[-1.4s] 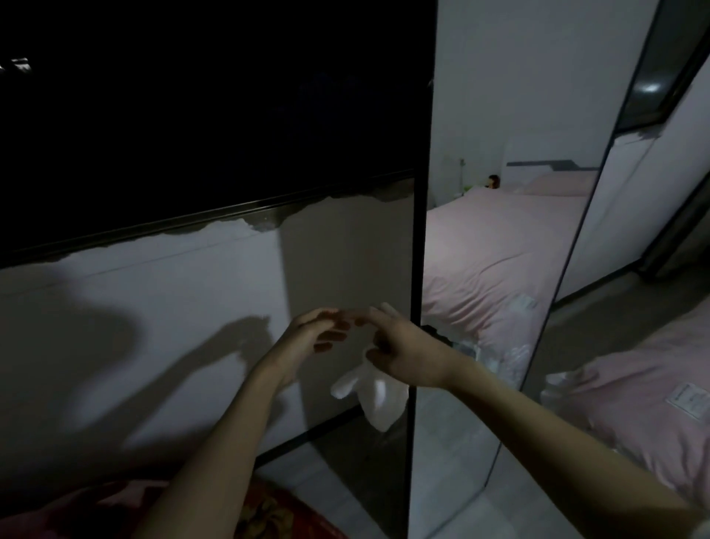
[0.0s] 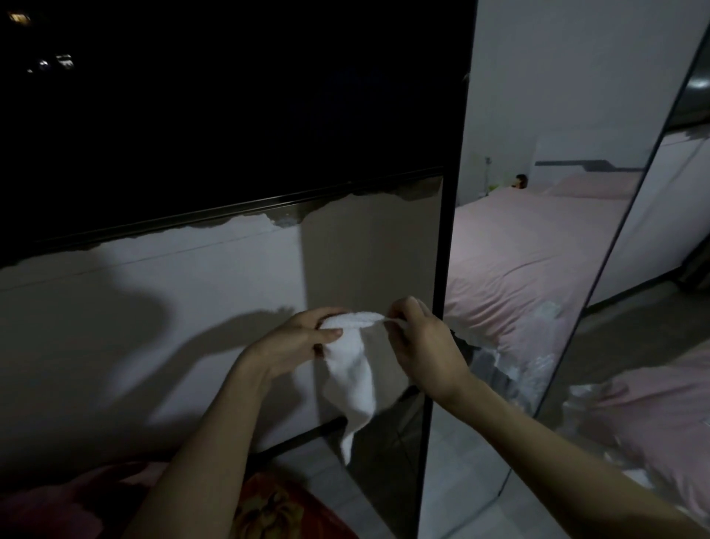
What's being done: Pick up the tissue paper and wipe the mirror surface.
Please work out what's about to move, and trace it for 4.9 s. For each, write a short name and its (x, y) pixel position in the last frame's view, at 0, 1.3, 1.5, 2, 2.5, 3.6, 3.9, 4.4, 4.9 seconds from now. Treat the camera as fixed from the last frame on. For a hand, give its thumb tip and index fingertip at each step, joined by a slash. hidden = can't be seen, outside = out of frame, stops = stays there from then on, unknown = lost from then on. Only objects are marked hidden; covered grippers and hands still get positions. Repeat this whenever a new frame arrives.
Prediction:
white tissue paper: (349, 367) (347, 331) (369, 346) (356, 333) (430, 381) (461, 363) (465, 377) (497, 351) (459, 411)
left hand: (344, 336)/(353, 317) (300, 298)/(295, 278) (325, 307)/(328, 288) (348, 319)/(356, 307) (385, 331)/(396, 320) (419, 311)/(446, 319) (431, 321)/(435, 315) (444, 320)/(443, 317) (433, 322)/(430, 319)
right hand: (386, 321)/(389, 316) (369, 309)/(370, 312) (366, 314)/(364, 322) (355, 328)/(357, 312) (433, 380)/(432, 368) (451, 383)/(449, 365) (470, 382)/(475, 379) (482, 367)/(486, 355) (472, 429)/(464, 418)

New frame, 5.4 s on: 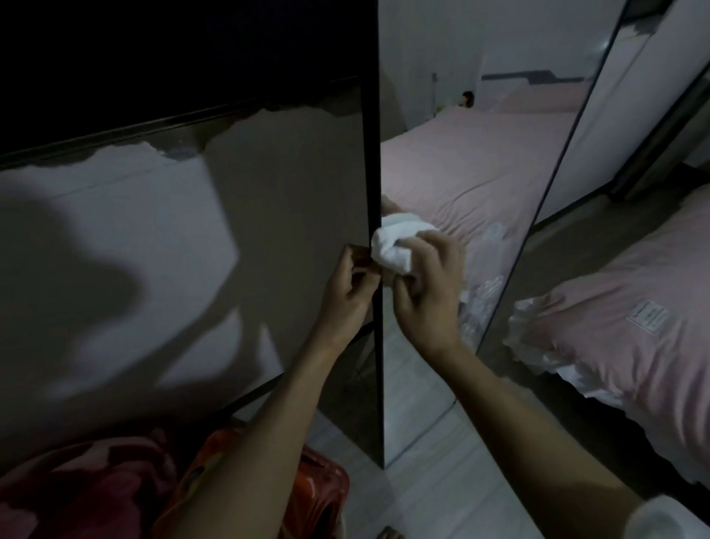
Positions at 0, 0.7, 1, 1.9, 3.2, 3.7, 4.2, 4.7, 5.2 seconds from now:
white tissue paper: (399, 246) (435, 295) (491, 215) (496, 258) (523, 246) (521, 264) (506, 277) (523, 243) (506, 279)
left hand: (380, 263)/(386, 248) (378, 251)/(376, 248) (385, 251)/(378, 230) (375, 255)/(372, 238) (376, 264)/(368, 246) (366, 266)/(360, 250) (372, 267)/(369, 252) (375, 267)/(373, 254) (373, 269)/(373, 261)
right hand: (397, 263)/(406, 240) (442, 306)/(443, 295) (487, 235)/(495, 218) (498, 268)/(508, 260) (506, 271)/(509, 256) (518, 272)/(532, 269) (498, 282)/(505, 285) (522, 253)/(533, 238) (506, 289)/(505, 280)

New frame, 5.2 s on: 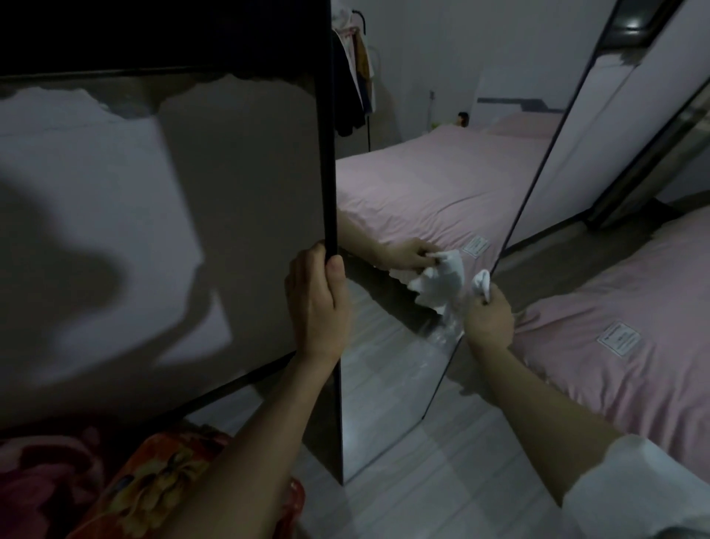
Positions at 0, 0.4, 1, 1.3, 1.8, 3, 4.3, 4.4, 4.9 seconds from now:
white tissue paper: (481, 286) (450, 342) (395, 350) (377, 359) (393, 317) (399, 140) (355, 316) (347, 347) (348, 351)
left hand: (331, 254)/(335, 249) (330, 255)/(330, 252) (346, 323)/(352, 343) (369, 341)/(377, 335) (363, 261)/(397, 290) (297, 156)/(334, 159) (325, 298)/(342, 298) (322, 302)/(342, 305) (322, 321)/(335, 321)
right hand: (480, 297)/(480, 287) (464, 329)/(452, 321) (425, 320)/(412, 302) (411, 330)/(393, 313) (368, 329)/(377, 311) (398, 161)/(412, 104) (355, 334)/(357, 309) (338, 364)/(338, 346) (335, 368)/(340, 354)

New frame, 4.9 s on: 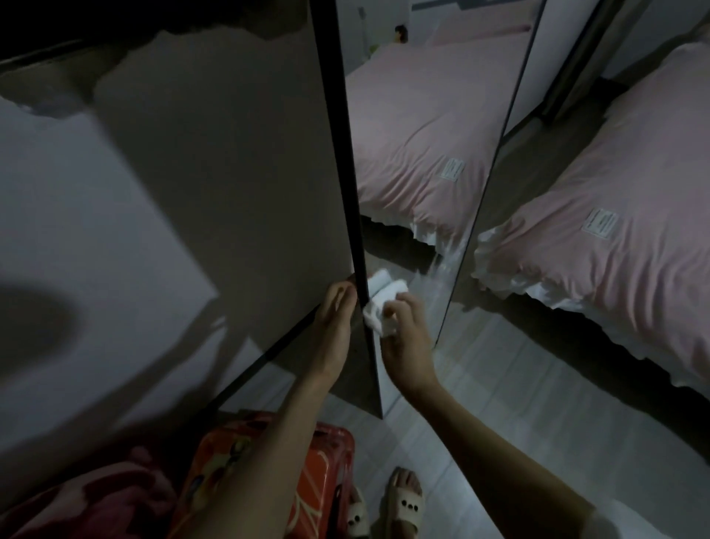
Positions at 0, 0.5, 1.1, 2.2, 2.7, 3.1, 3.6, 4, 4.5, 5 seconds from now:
white tissue paper: (384, 308) (414, 285) (398, 309) (392, 334) (388, 367) (388, 361) (389, 367) (397, 384) (403, 334) (408, 355)
left hand: (355, 287)/(368, 283) (359, 287)/(351, 280) (361, 307)/(375, 322) (371, 309)/(371, 330) (373, 330)/(374, 339) (376, 337)/(377, 339) (378, 350)/(378, 349) (376, 350)/(376, 349) (375, 350)/(375, 344) (373, 349)/(369, 340)
right hand: (376, 326)/(377, 312) (416, 305)/(417, 282) (398, 324)/(399, 301) (393, 333)/(391, 321) (392, 371)/(383, 359) (390, 366)/(385, 355) (393, 375)/(387, 361) (398, 386)/(393, 370) (406, 343)/(403, 331) (410, 359)/(406, 345)

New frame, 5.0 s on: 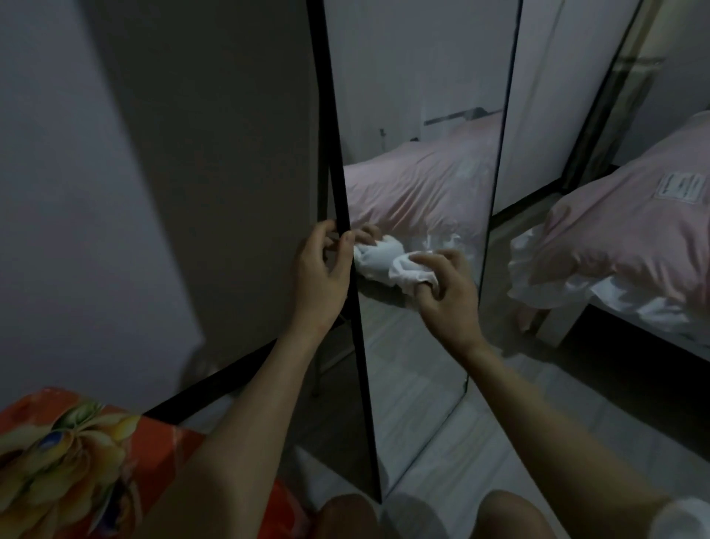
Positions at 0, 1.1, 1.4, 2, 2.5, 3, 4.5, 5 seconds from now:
white tissue paper: (412, 273) (467, 356) (479, 406) (517, 411) (499, 390) (503, 388) (499, 378) (507, 369)
left hand: (347, 232)/(344, 223) (443, 339)/(444, 325) (475, 370)/(461, 337) (487, 364)/(488, 365) (471, 374)/(474, 383) (484, 388)/(433, 315) (481, 355)/(491, 342) (486, 369)/(487, 339)
right hand: (415, 278)/(409, 257) (481, 330)/(474, 333) (469, 356)/(467, 366) (505, 341)/(512, 356) (513, 338)/(509, 341) (496, 323)/(496, 330) (498, 355)/(509, 359) (520, 346)/(513, 340)

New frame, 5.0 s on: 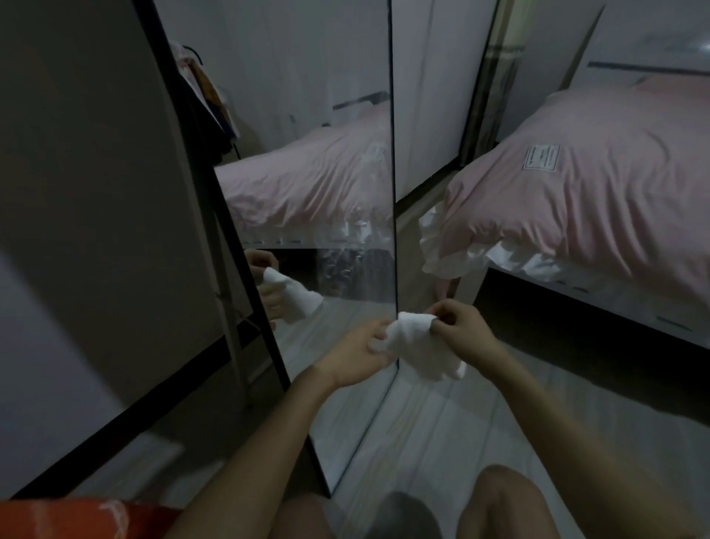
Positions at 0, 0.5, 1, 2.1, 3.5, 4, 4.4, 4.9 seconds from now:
white tissue paper: (419, 345) (377, 332) (392, 342) (342, 321) (366, 302) (365, 280) (357, 185) (376, 248)
left hand: (400, 349)/(398, 319) (382, 312)/(366, 300) (372, 324)/(362, 350) (231, 212)/(246, 212) (229, 221)/(242, 219) (229, 220)/(241, 222) stops
right hand: (428, 320)/(422, 315) (393, 320)/(398, 301) (391, 312)/(385, 300) (342, 318)/(351, 307) (363, 299)/(378, 291) (362, 282)/(369, 279) (355, 199)/(365, 174) (379, 247)/(385, 234)

